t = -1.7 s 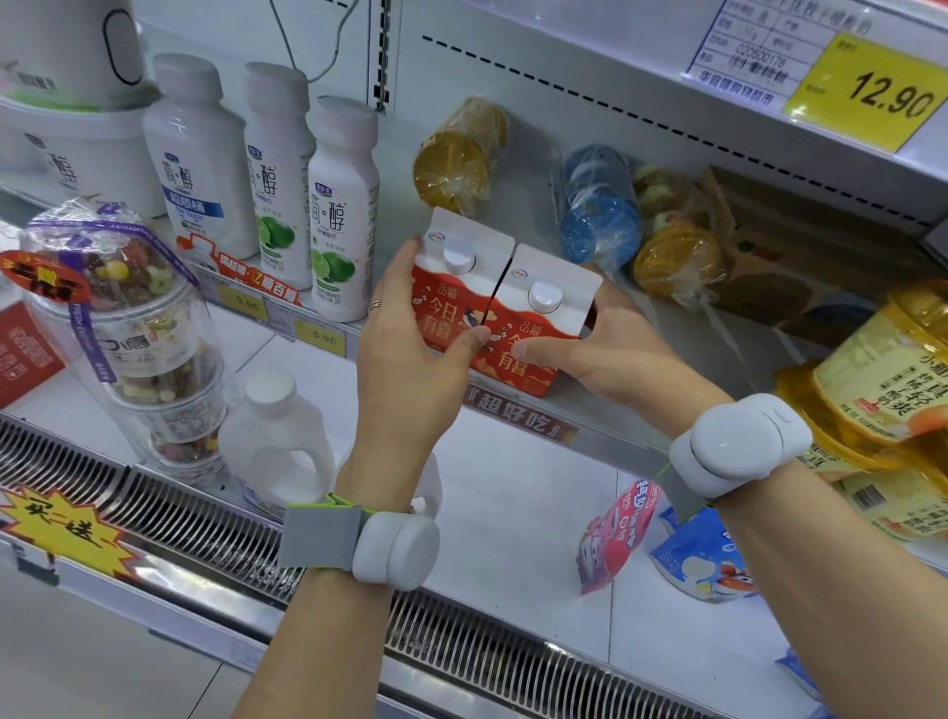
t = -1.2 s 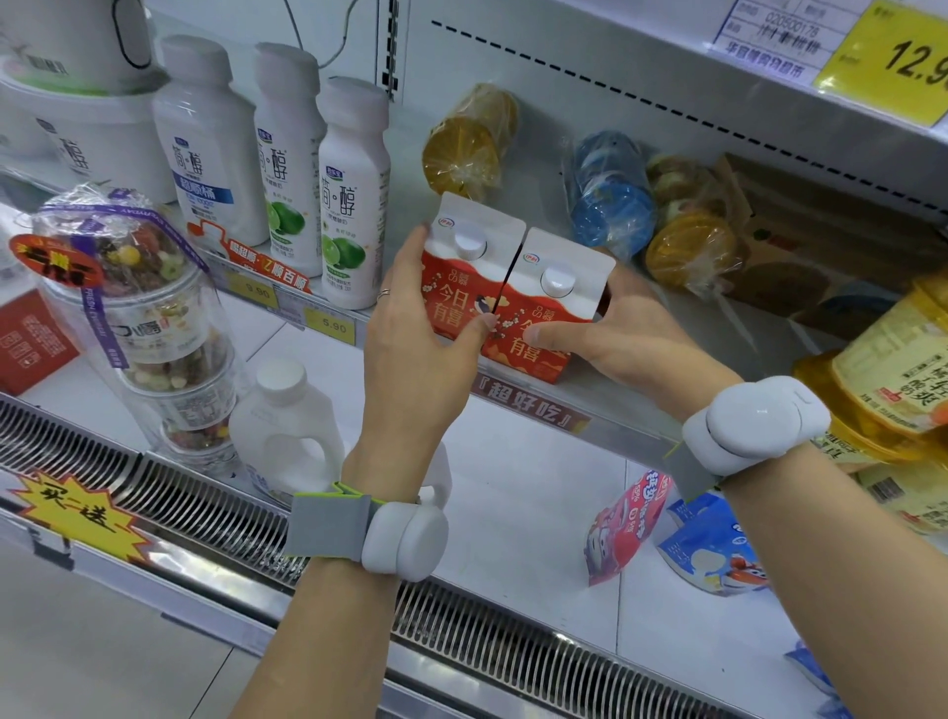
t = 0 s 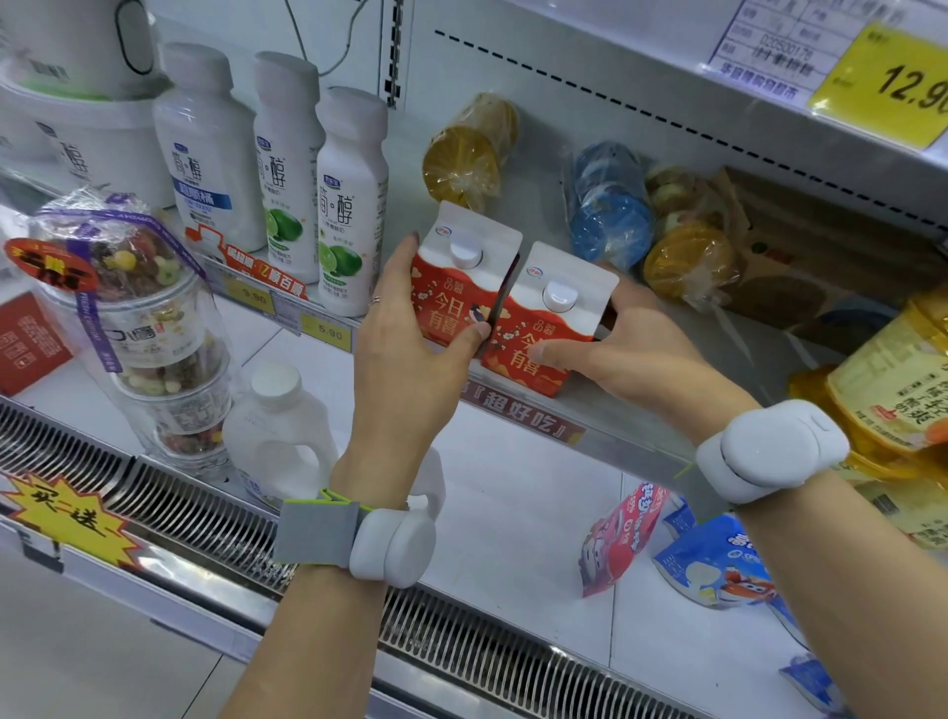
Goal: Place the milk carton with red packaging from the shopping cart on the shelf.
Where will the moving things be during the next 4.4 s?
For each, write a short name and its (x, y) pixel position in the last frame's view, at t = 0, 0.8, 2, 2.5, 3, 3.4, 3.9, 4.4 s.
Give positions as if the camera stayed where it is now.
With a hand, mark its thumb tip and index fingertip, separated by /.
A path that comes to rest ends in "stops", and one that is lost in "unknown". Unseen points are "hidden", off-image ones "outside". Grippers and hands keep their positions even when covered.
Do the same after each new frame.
right hand: (526, 341)/(565, 280) (524, 343)/(580, 251) unknown

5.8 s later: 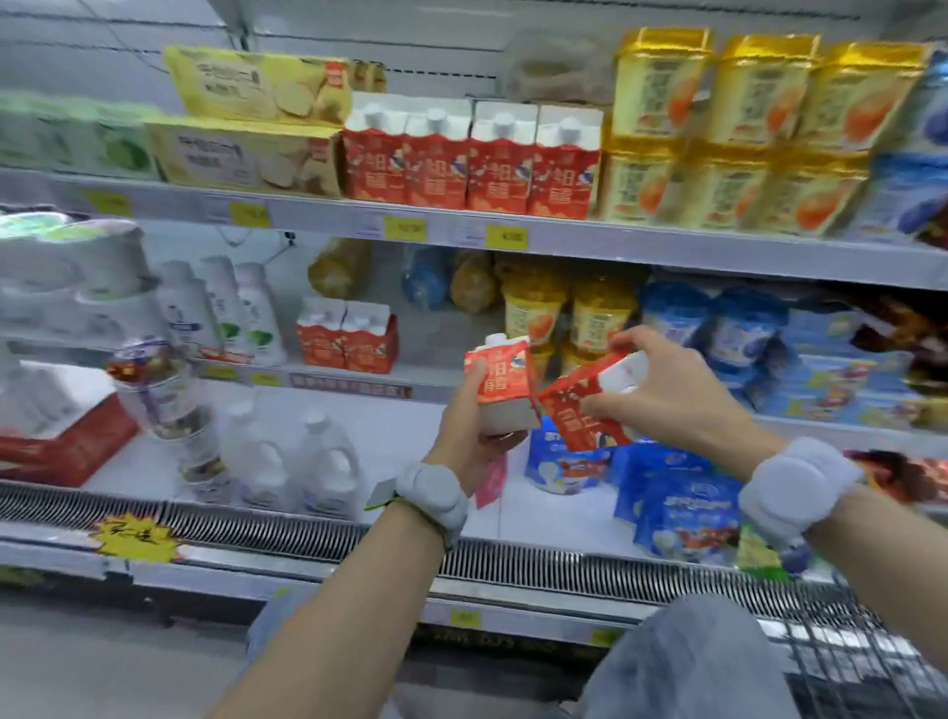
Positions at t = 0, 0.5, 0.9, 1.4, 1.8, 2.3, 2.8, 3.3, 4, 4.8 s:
red milk carton with white top: (502, 384) (409, 338) (391, 319) (342, 300) (326, 302) (324, 303) (334, 308) (353, 305) (432, 335) (448, 349)
red milk carton with white top: (592, 402) (450, 377) (427, 358) (411, 342) (400, 339) (385, 340) (386, 340) (390, 326) stops
left hand: (478, 359)/(504, 377) (400, 333)/(393, 345) (393, 319)/(367, 314) (335, 306)/(322, 309) (315, 310)/(308, 311) (314, 312)/(306, 313) (325, 315)/(312, 313) (344, 310)/(337, 310) (435, 342)/(423, 323) (412, 350)/(409, 318)
right hand: (566, 402)/(591, 347) (449, 380)/(466, 336) (432, 362)/(437, 325) (411, 348)/(419, 317) (395, 341)/(403, 318) (391, 345)/(394, 319) (392, 346)/(395, 317) (396, 333)/(395, 288) (434, 353)/(432, 319) (446, 361)/(442, 331)

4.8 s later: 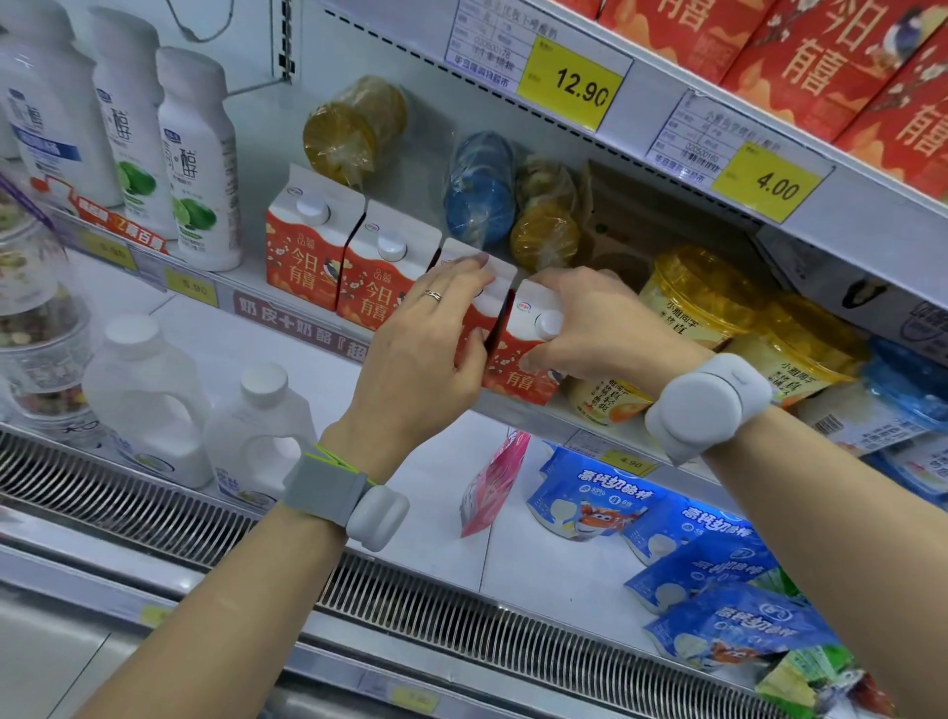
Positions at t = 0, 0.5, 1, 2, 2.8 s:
red milk carton with white top: (530, 345) (524, 338) (520, 337) (519, 339) (550, 332)
left hand: (472, 328)/(481, 271) (483, 346)/(485, 276) (478, 344)/(481, 277) (484, 340)/(481, 277) (537, 374)/(540, 344)
right hand: (518, 362)/(522, 306) (519, 349)/(524, 303) (511, 350)/(522, 301) (510, 352)/(531, 286) (610, 452)/(598, 386)

